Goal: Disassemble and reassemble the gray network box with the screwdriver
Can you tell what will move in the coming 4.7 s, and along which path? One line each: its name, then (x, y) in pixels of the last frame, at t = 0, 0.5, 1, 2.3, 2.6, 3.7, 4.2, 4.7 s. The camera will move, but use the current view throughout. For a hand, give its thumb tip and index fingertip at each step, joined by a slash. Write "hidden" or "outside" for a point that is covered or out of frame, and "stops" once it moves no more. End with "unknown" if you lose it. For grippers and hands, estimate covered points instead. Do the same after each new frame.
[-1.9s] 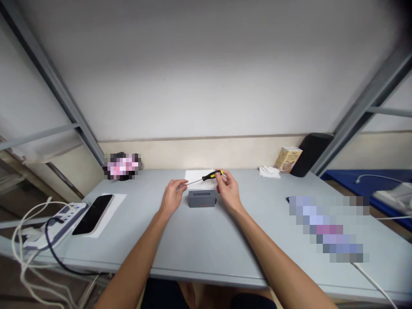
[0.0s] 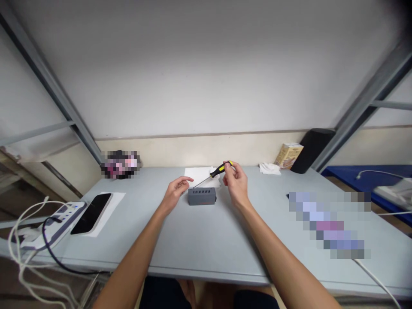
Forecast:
black and yellow screwdriver: (214, 174) (212, 174) (212, 175) (225, 171) (226, 170) (222, 188) (218, 191) (212, 193)
left hand: (189, 184)/(193, 182) (191, 184)/(194, 183) (192, 187)/(195, 185) (198, 196)/(197, 187) (197, 193)/(196, 184) (193, 187)/(195, 189) (195, 189)/(196, 194) (196, 188)/(197, 195)
right hand: (226, 163)/(224, 165) (224, 164)/(222, 166) (223, 165)/(221, 165) (240, 160)/(235, 169) (240, 160)/(235, 169) (223, 175)/(224, 176) (214, 185)/(215, 182) (211, 184)/(213, 182)

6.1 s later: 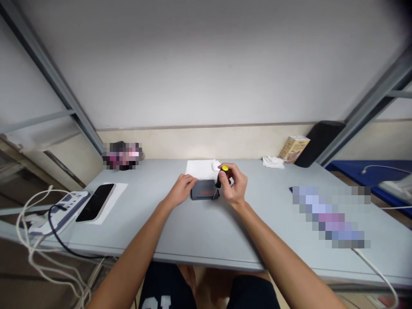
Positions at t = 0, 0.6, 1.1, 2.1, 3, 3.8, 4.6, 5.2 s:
gray network box: (205, 190) (205, 189) (204, 189) (199, 200) (195, 197) stops
black and yellow screwdriver: (218, 184) (224, 170) (223, 166) (229, 169) (218, 181) (214, 187) (219, 167) (221, 179)
left hand: (197, 179)/(198, 187) (207, 188)/(208, 188) (192, 169)/(193, 171) (199, 190)/(205, 184) (202, 182)/(201, 188) (202, 182)/(200, 189) (192, 172)/(194, 174) (200, 174)/(202, 177)
right hand: (220, 172)/(219, 171) (235, 159)/(233, 160) (234, 158)/(233, 160) (239, 151)/(233, 162) (220, 163)/(218, 173) (213, 167)/(213, 179) (229, 159)/(223, 164) (224, 161)/(220, 168)

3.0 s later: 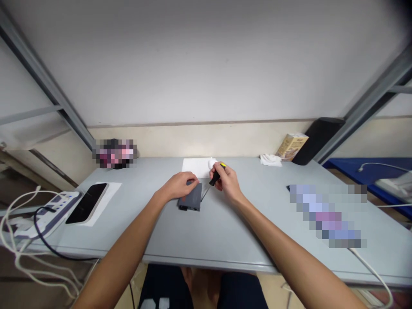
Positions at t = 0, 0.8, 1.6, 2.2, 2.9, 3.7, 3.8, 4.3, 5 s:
gray network box: (191, 197) (191, 197) (190, 198) (190, 198) (198, 196) (206, 188) stops
black and yellow screwdriver: (213, 181) (209, 187) (215, 167) (216, 179) (225, 171) (235, 166) (233, 165) (228, 164) (228, 163)
left hand: (198, 182)/(197, 187) (197, 182)/(196, 189) (187, 171)/(190, 173) (196, 174)/(198, 176) (202, 179)/(205, 185) (211, 185)/(215, 182) (211, 184)/(215, 182) (212, 186)/(212, 183) (212, 186)/(209, 186)
right hand: (216, 162)/(214, 173) (208, 167)/(209, 179) (225, 158)/(219, 163) (220, 160)/(216, 167) (238, 149)/(233, 159) (249, 145)/(243, 156) (245, 146)/(238, 152) (233, 154)/(237, 145) (231, 156)/(239, 142)

